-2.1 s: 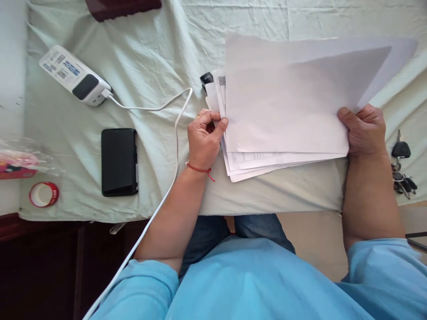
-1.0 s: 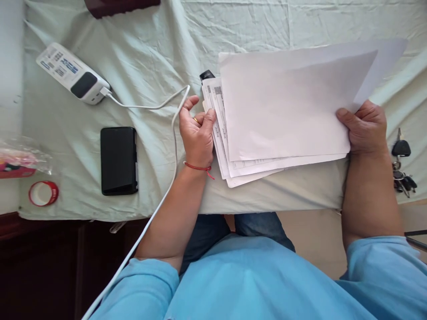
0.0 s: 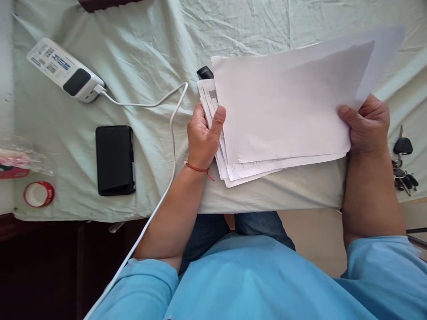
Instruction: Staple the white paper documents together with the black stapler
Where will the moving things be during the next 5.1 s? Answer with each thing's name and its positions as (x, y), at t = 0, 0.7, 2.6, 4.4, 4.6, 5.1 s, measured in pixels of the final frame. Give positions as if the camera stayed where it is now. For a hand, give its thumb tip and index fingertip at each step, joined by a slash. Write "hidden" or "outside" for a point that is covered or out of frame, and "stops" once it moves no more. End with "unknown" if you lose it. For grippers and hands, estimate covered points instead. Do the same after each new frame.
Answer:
stack of white papers: (288, 108) (286, 106) (280, 90) (285, 131) stops
black stapler: (205, 74) (205, 74) (205, 74) (205, 74) (205, 74) (217, 89)
right hand: (335, 114)/(341, 94) (334, 121)/(335, 103) (325, 136)/(336, 116) (328, 115)/(332, 113) stops

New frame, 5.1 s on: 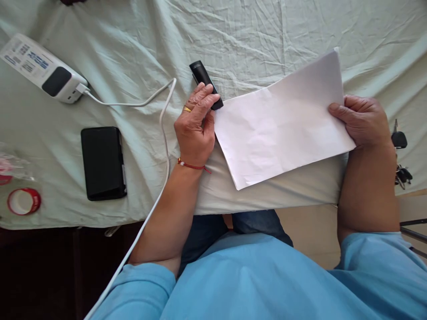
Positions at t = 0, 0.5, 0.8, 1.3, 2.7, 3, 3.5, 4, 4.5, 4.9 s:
stack of white papers: (282, 126) (282, 126) (285, 132) (284, 117) (282, 88) (286, 83) (287, 77) (290, 72) (293, 72) (294, 66)
left hand: (219, 111)/(219, 100) (214, 116)/(220, 102) (217, 113)/(217, 100) (163, 96)/(200, 106) (221, 109)/(207, 129) (234, 123)/(218, 128) (228, 116)/(216, 131) (238, 131)/(221, 132) (239, 135)/(227, 130) (232, 125)/(223, 121)
right hand: (324, 108)/(327, 107) (323, 109)/(326, 105) (323, 112)/(324, 105) (338, 103)/(335, 91) (330, 99)/(331, 89) (339, 97)/(335, 90) (344, 98)/(341, 93) (348, 96)/(346, 90) (352, 94)/(353, 88) (357, 100)/(353, 93)

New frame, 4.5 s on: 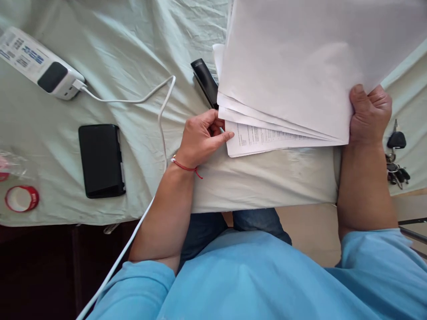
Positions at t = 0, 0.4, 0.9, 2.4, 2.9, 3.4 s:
stack of white papers: (294, 71) (295, 66) (294, 70) (290, 86) (284, 84) (278, 82)
left hand: (238, 134)/(227, 130) (231, 124)/(223, 120) (227, 118)/(223, 121) (220, 118)/(208, 119) unknown
right hand: (352, 94)/(353, 88) (356, 100)/(353, 93) (347, 107)/(351, 96) (356, 117)/(363, 78) unknown

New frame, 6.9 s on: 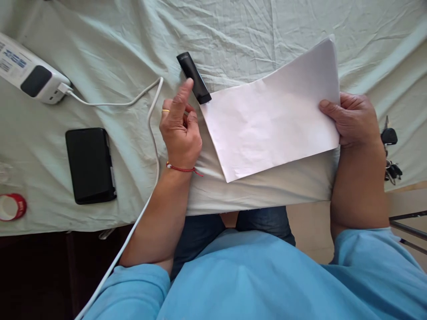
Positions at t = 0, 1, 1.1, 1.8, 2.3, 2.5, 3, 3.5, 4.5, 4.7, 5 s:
stack of white papers: (275, 121) (284, 116) (275, 107) (253, 114) (252, 115) (253, 114) (259, 98) (263, 81) (270, 67) stops
left hand: (199, 107)/(195, 93) (189, 102)/(186, 100) unknown
right hand: (314, 105)/(315, 101) (333, 105)/(332, 89) (327, 102)/(328, 88) (301, 106)/(297, 106) (301, 109)/(298, 112) (301, 108)/(301, 113) (313, 101)/(309, 102) (320, 92)/(323, 94) (335, 87)/(332, 82) (336, 87)/(331, 82) (338, 82)/(336, 81)

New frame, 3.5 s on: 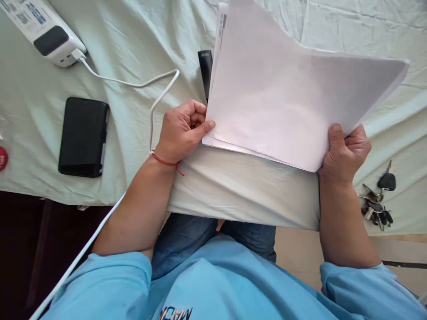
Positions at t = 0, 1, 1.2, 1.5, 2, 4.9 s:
stack of white papers: (277, 98) (287, 85) (285, 87) (288, 85) (287, 85) (250, 150)
left hand: (219, 123)/(207, 118) (221, 131)/(211, 128) (215, 120)/(203, 130) (225, 137)/(210, 128) (220, 122)/(205, 130) unknown
right hand: (331, 122)/(333, 124) (347, 121)/(345, 115) (348, 121)/(344, 114) (351, 117)/(349, 114) (352, 121)/(347, 117) (357, 136)/(333, 142)

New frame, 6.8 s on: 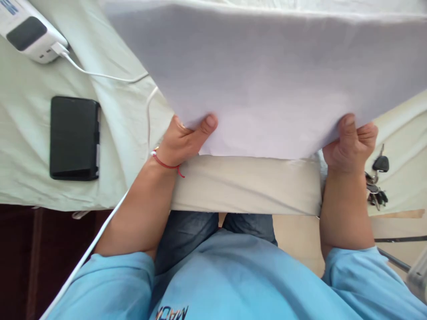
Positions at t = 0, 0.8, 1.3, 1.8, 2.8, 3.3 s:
stack of white papers: (267, 82) (276, 142) (272, 136) (275, 133) (277, 132) (282, 144)
left hand: (215, 118)/(218, 108) (209, 107)/(211, 110) (204, 102)/(203, 103) (203, 100)/(203, 80) (204, 108)/(213, 89) (201, 92)/(198, 87)
right hand: (349, 116)/(332, 118) (317, 129)/(318, 132) (317, 121)/(316, 122) (318, 120)/(319, 119) (318, 119)/(321, 119) (328, 122)/(329, 119)

